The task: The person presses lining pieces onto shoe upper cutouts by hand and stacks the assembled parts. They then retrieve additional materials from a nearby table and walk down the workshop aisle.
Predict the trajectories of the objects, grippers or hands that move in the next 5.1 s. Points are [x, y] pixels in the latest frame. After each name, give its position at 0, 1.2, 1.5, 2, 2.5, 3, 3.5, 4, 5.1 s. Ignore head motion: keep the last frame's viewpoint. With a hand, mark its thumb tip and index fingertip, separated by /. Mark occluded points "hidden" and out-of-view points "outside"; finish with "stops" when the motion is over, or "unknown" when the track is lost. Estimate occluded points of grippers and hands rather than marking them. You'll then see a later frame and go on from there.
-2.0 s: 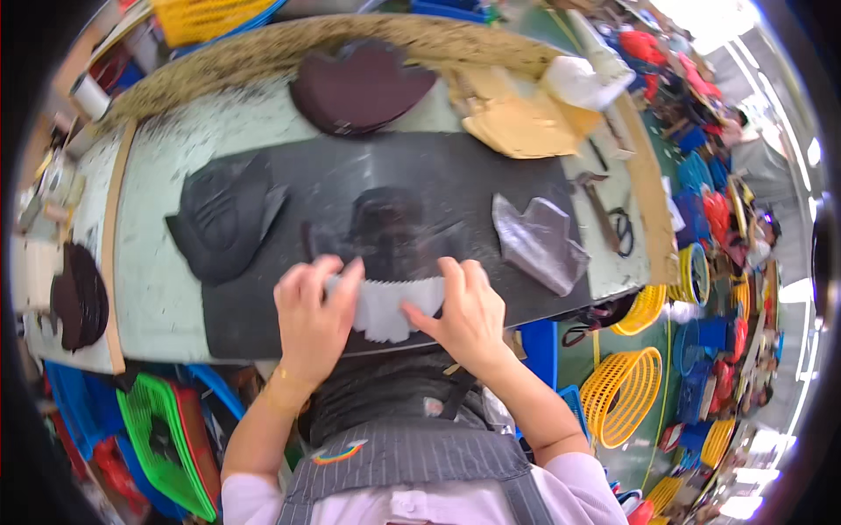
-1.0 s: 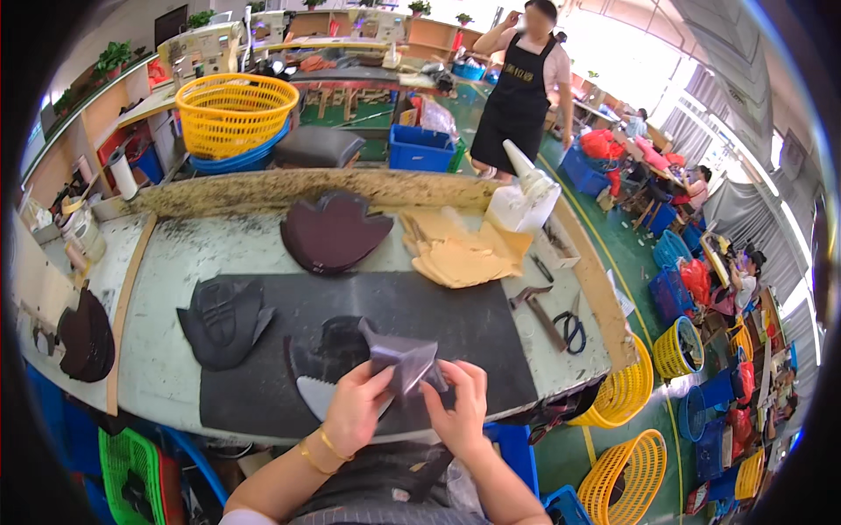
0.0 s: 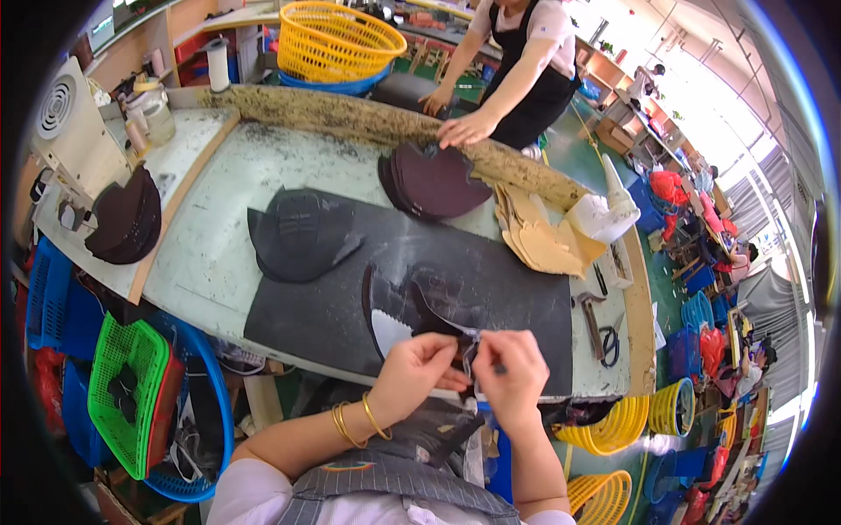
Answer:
maroon lining piece: [447, 322] [400, 306] [451, 333] [437, 387] [497, 362] [468, 388] [427, 369] [421, 321] [425, 321]
clear plastic backing film: [467, 344] [434, 324] [490, 350] [442, 355] [492, 453] hidden hidden hidden hidden
left hand: [453, 348]/[464, 347] [440, 323]/[433, 338] [452, 358]/[441, 364] [434, 347]/[444, 353] [481, 379]/[481, 374] [414, 363]/[445, 371] [405, 336]/[403, 328] [382, 302]/[378, 308] [422, 360]/[427, 328]
right hand: [481, 350]/[484, 338] [463, 365]/[468, 338] [495, 336]/[491, 338] [456, 384]/[457, 384] [518, 453]/[521, 446] [516, 371]/[482, 359] [489, 364]/[470, 356] [455, 327]/[451, 320] [479, 330]/[477, 329]

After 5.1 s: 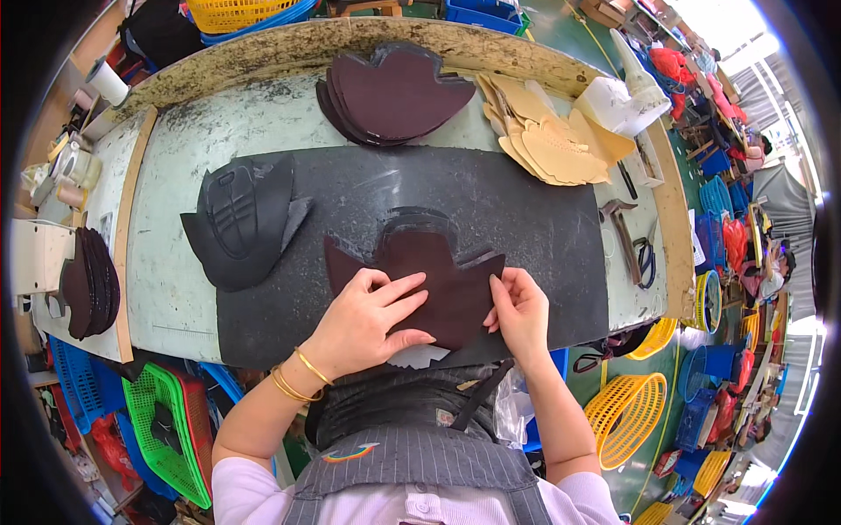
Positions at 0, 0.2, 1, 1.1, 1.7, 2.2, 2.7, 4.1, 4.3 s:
maroon lining piece: [420, 286] [421, 286] [420, 282] [420, 284] [423, 284] [406, 290] [408, 89] [403, 101] [403, 101]
black shoe upper cutout: [418, 223] [418, 223] [418, 223] [418, 223] [418, 223] [405, 222] [401, 47] hidden hidden
black shoe upper cutout: [244, 222] [244, 222] [244, 222] [244, 222] [244, 222] [244, 222] [244, 222] [436, 283] [436, 273]
white serrated toe reinforcement: hidden hidden hidden hidden hidden hidden hidden [555, 157] [595, 155]
tan backing paper: hidden hidden hidden hidden hidden hidden hidden [552, 157] [593, 155]
left hand: [424, 342]/[422, 300] [424, 356]/[421, 309] [389, 336]/[395, 322] [386, 340]/[390, 328] [357, 292]/[351, 259] [365, 295]/[330, 252] [331, 138]/[348, 134] [440, 364]/[445, 335] [459, 326]/[453, 297]
right hand: [491, 281]/[488, 279] [491, 284]/[492, 281] [460, 353]/[445, 312] [461, 349]/[445, 315] [394, 394]/[364, 343] [388, 315]/[397, 247] [417, 169]/[387, 132] [541, 162]/[549, 165] [577, 163]/[581, 165]

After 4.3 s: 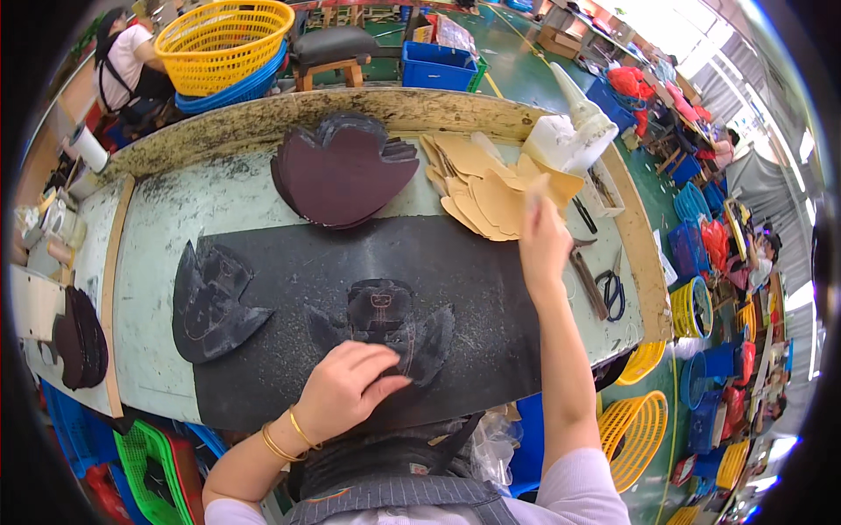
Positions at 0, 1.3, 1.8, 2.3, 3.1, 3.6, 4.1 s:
white serrated toe reinforcement: [536, 199] [422, 387] [463, 471] [387, 377] [377, 376] stops
tan backing paper: [536, 199] [411, 375] [469, 512] hidden hidden hidden hidden
left hand: [407, 387]/[398, 360] [447, 457]/[451, 453] [457, 481]/[450, 468] [355, 360]/[346, 339] [251, 444]/[222, 435] [264, 479]/[248, 458] [252, 407]/[231, 399]
right hand: [520, 210]/[526, 211] [465, 377]/[448, 374] [462, 479]/[469, 443] [415, 367]/[429, 351] [455, 336]/[462, 317] [268, 418]/[247, 409] [265, 418]/[244, 404]

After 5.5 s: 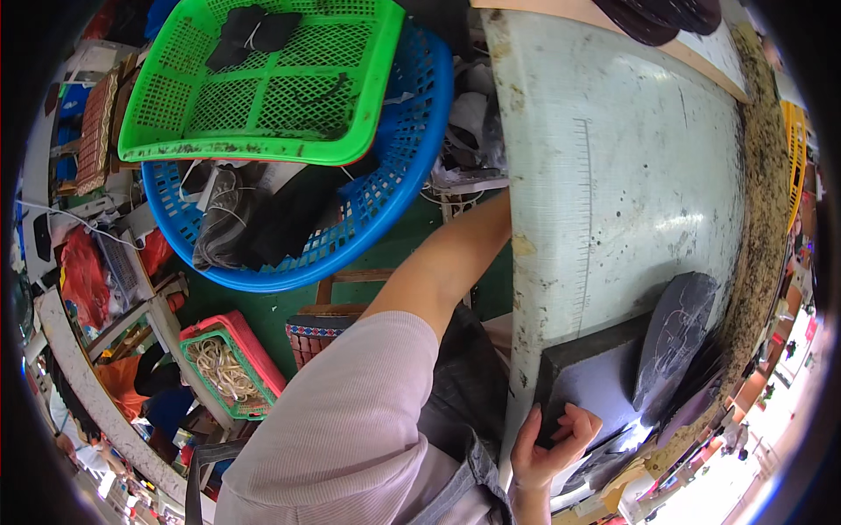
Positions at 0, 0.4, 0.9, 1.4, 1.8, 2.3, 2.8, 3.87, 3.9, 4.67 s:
bunch of film-backed maroon linings: hidden hidden hidden hidden hidden hidden hidden [443, 334] [448, 342] [497, 447]
crumpled clear plastic bag: hidden [498, 122] [488, 153] [492, 139] [495, 118] hidden hidden [464, 153] stops
left hand: [535, 151]/[531, 149] [534, 150]/[531, 143] [495, 185]/[486, 174] [513, 163]/[508, 157] [496, 112]/[499, 116] [465, 54]/[457, 54] [443, 75]/[435, 73] [405, 370]/[417, 381] [405, 377]/[417, 386] [470, 434]/[480, 430]
right hand: [533, 413]/[565, 406] [543, 410]/[576, 405] [548, 408]/[578, 405] [545, 412]/[579, 410] [539, 417]/[572, 416] [526, 418]/[561, 410] [519, 430]/[549, 425] [453, 373]/[486, 337] [458, 377]/[487, 343] [535, 446]/[547, 420]

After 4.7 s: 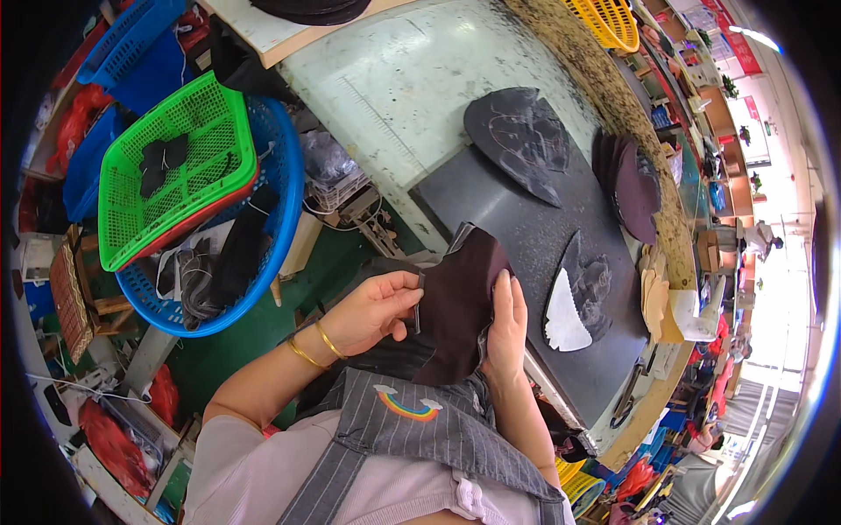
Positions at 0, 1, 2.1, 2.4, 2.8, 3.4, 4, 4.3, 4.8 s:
bunch of film-backed maroon linings: [460, 304] [685, 398] [623, 353] [624, 346] [624, 350] [619, 347] hidden hidden hidden
nested green and red baskets: [176, 171] [176, 171] [176, 171] [176, 171] [171, 167] [97, 211] [169, 187] [180, 196] [180, 196]
small tied bundle of black pieces: [162, 163] [162, 163] [162, 163] [162, 163] [161, 163] [82, 211] [146, 194] stops
left hand: [419, 297]/[431, 295] [410, 337]/[413, 338] [364, 300]/[361, 299] [257, 256]/[252, 257] [150, 209]/[162, 212] [80, 267]/[89, 267] [180, 231]/[190, 231] [343, 229]/[337, 208] [388, 132]/[363, 113]
right hand: [493, 286]/[487, 263] [682, 409]/[693, 405] [605, 356]/[613, 349] [607, 355]/[613, 350] [606, 355]/[614, 349] [603, 363]/[613, 354] [590, 321]/[603, 300] [439, 237]/[440, 194] [421, 219]/[432, 176]

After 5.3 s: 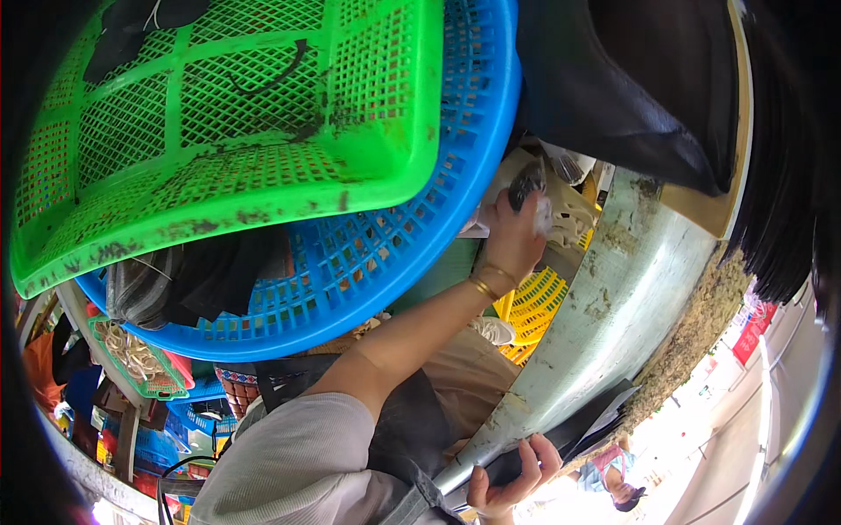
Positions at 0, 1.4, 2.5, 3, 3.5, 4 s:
banded bundle of dark strips: [526, 186] [470, 257] hidden hidden hidden hidden
left hand: [536, 232]/[537, 195] [471, 286]/[457, 288] [556, 204]/[558, 196] [514, 134]/[506, 123] [512, 122]/[473, 107] [511, 132]/[491, 111]
right hand: [477, 467]/[527, 444] [475, 444]/[513, 431] [450, 466]/[488, 442] [449, 471]/[491, 442] [449, 475]/[493, 442] [446, 479]/[491, 444]

